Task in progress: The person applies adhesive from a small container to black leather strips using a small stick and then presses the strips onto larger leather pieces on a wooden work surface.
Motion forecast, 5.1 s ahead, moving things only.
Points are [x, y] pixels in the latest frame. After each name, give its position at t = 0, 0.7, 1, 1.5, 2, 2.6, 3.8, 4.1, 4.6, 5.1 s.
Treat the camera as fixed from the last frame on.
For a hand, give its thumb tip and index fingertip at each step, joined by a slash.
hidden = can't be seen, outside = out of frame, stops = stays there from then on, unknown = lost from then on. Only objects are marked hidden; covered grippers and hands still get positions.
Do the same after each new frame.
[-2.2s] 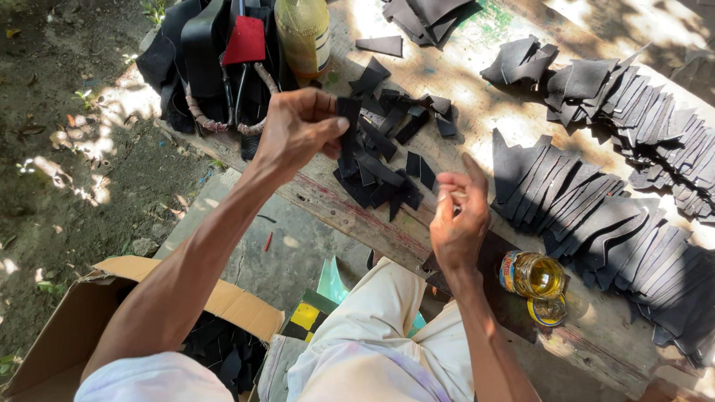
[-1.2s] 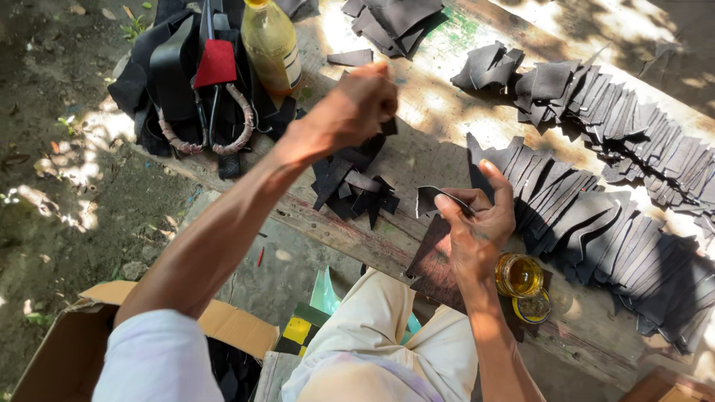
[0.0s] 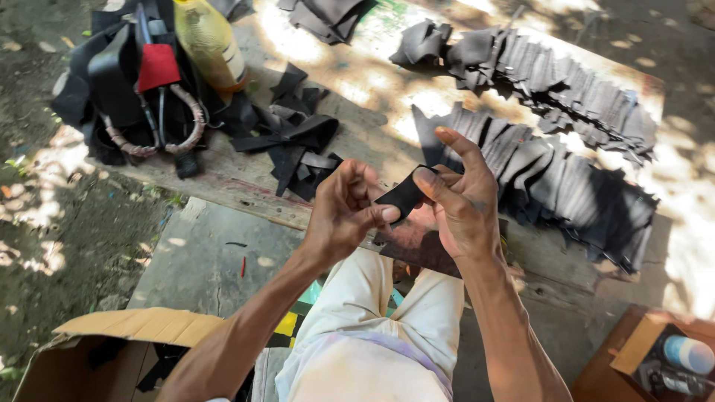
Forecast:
small tapered black leather piece: [404, 195] [442, 237] [445, 242] [461, 201] [424, 193] [435, 203] [516, 236] [510, 228] [511, 224] [505, 203]
left hand: [396, 211]/[377, 186] [412, 237]/[438, 217] [437, 242]/[452, 203] [450, 191]/[435, 179] [421, 209]/[429, 174] [436, 218]/[439, 179] [510, 264]/[522, 208] [507, 254]/[519, 198] [510, 254]/[519, 190] [506, 237]/[506, 171]
right hand: [419, 176]/[439, 133] [441, 246]/[474, 188] [465, 241]/[502, 206] [464, 237]/[498, 205] [509, 254]/[480, 232] [515, 257]/[490, 248] [534, 258]/[549, 206] [528, 268]/[534, 223] [531, 269]/[537, 219] [517, 287]/[520, 244]

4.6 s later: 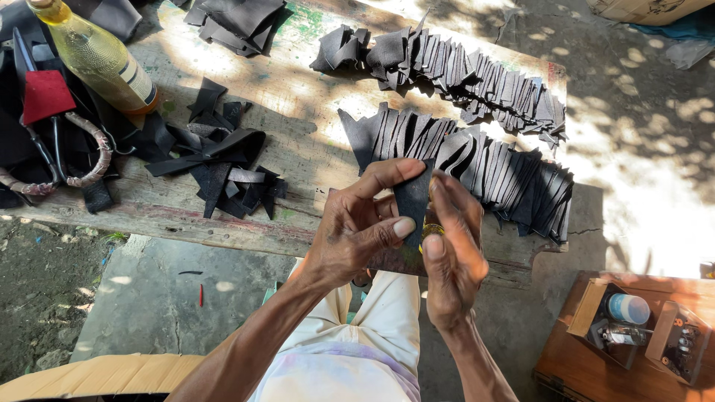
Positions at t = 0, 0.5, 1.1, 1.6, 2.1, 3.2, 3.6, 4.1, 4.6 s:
small tapered black leather piece: [412, 199] [404, 181] [401, 175] [417, 190] [454, 41] hidden hidden hidden hidden
small glass glue jar: [431, 234] [431, 234] [431, 234] [431, 234] [431, 234] [431, 234] [381, 243] [388, 350] [392, 342]
yellow jar lid: [430, 240] [430, 240] [430, 240] [430, 240] [430, 240] [445, 234] [427, 215] [452, 269] [449, 259]
left hand: [413, 227]/[417, 167] [407, 211]/[404, 151] [402, 204]/[400, 144] [405, 222]/[421, 168] [448, 41]/[455, 12] [377, 201]/[363, 160] [415, 257]/[401, 204] [429, 346]/[438, 300] [424, 322]/[424, 271]
right hand: [434, 237]/[435, 190] [424, 256]/[423, 216] [419, 273]/[416, 233] [444, 218]/[443, 162] [493, 219]/[496, 190] [438, 246]/[461, 206] [420, 235]/[435, 188] [430, 270]/[422, 205] [440, 299]/[461, 242]

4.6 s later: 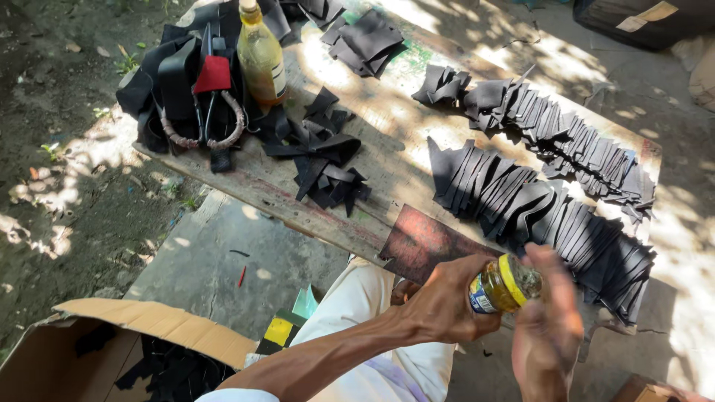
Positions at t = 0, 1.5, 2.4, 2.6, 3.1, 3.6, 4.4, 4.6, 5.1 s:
small glass glue jar: [494, 289] [472, 279] [483, 283] [491, 280] [497, 286] [493, 304] [489, 307] [492, 303] [486, 300]
yellow jar lid: [518, 279] [487, 271] [502, 278] [510, 274] [524, 269] [507, 290] [505, 295] [509, 292] [505, 285]
left hand: [495, 317]/[503, 272] [496, 310]/[490, 271] [504, 318]/[498, 274] [505, 321]/[502, 277] [523, 341]/[505, 277] [499, 348]/[494, 300] [497, 354]/[505, 305] [501, 344]/[501, 285] [489, 359]/[503, 325]
right hand: [522, 291]/[547, 250] [510, 305]/[517, 289] [510, 318]/[523, 298] [521, 315]/[534, 294] [533, 307]/[550, 289] [537, 330]/[529, 326] [565, 332]/[542, 318] [552, 315]/[547, 306] [532, 347]/[533, 320]

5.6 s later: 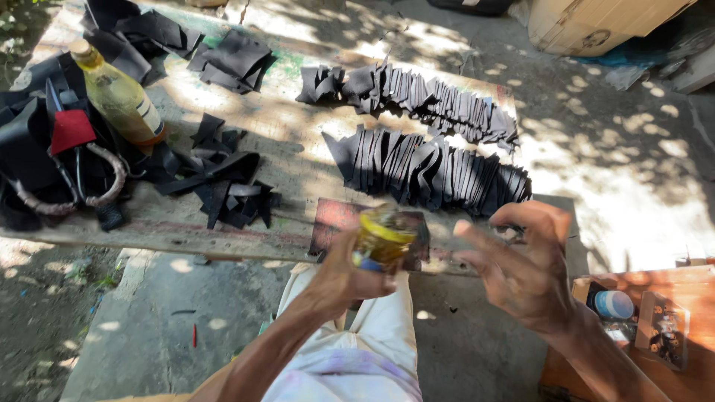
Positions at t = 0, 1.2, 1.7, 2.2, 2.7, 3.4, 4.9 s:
small glass glue jar: [381, 245] [399, 258] [391, 267] [392, 263] [392, 245] [380, 253] [201, 143]
yellow jar lid: [388, 224] [408, 242] [405, 253] [402, 248] [399, 229] [388, 236] [197, 127]
left hand: [402, 292]/[406, 250] [404, 306]/[408, 263] [385, 318]/[404, 299] [396, 304]/[404, 279] [404, 279]/[389, 233] [385, 306]/[403, 277] [243, 187]/[209, 164]
right hand: [450, 259]/[449, 234] [442, 269]/[434, 267] [421, 280]/[419, 266] [420, 277]/[420, 245] [430, 258]/[430, 245] [421, 269]/[403, 252] [263, 213]/[272, 156]

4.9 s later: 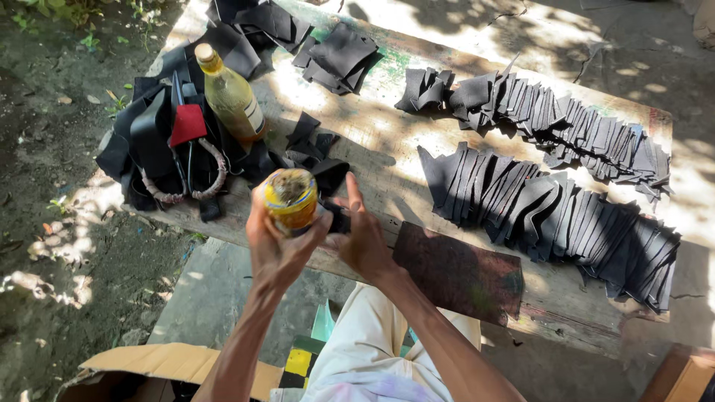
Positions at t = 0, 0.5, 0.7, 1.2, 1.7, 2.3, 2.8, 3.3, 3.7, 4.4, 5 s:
small glass glue jar: [293, 208] [369, 122] stops
yellow jar lid: [290, 189] [370, 114] stops
notched triangular black leather piece: [437, 174] [437, 174] [437, 174] [437, 174] [437, 174] [428, 145] [438, 105] [406, 161] [392, 177] [425, 208] [388, 221]
long black leather strip: hidden hidden hidden hidden hidden hidden [449, 156] [449, 156] [443, 163] [531, 204] [466, 256]
short black leather scrap: hidden hidden hidden [292, 41] [294, 125] [298, 153] stops
left hand: [324, 218]/[293, 185] [385, 144]/[361, 107] [342, 123]/[331, 86] [287, 47]/[279, 42] [302, 149]/[299, 131] [426, 187]/[433, 168] [425, 114]/[413, 108] [392, 145]/[400, 147] [397, 163]/[398, 155] [424, 209]/[432, 194] [372, 252]/[391, 239]
right hand: [339, 234]/[357, 176] [445, 293]/[463, 265] [457, 300]/[466, 281] [463, 315]/[477, 296] [457, 280]/[460, 278] [492, 241]/[501, 215] [435, 205]/[457, 153] [436, 201]/[447, 158] [454, 186]/[456, 160] [518, 239]/[518, 213] [474, 296]/[491, 271]

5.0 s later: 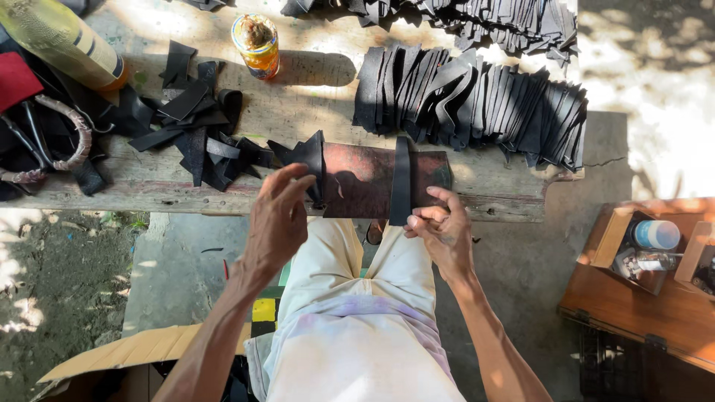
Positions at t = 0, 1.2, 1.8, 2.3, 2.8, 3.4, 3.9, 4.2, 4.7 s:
notched triangular black leather piece: [305, 162] [300, 177] stops
long black leather strip: [401, 181] outside outside outside hidden hidden hidden hidden hidden
wide black leather strip: [366, 89] [366, 89] [366, 89] [366, 89] [366, 89] [370, 105] [362, 97] [348, 97] [362, 106]
left hand: [298, 199]/[313, 181] outside outside outside outside [367, 97]/[356, 57] [352, 91]/[348, 73] [345, 98]/[334, 99] [360, 96]/[351, 97]
right hand: [414, 219]/[429, 190] [425, 206]/[441, 168] [426, 203]/[437, 170] [413, 195]/[422, 162] [409, 205]/[415, 172] [389, 125]/[401, 70] [395, 134]/[396, 71] [393, 100]/[400, 63] [380, 98]/[394, 58]

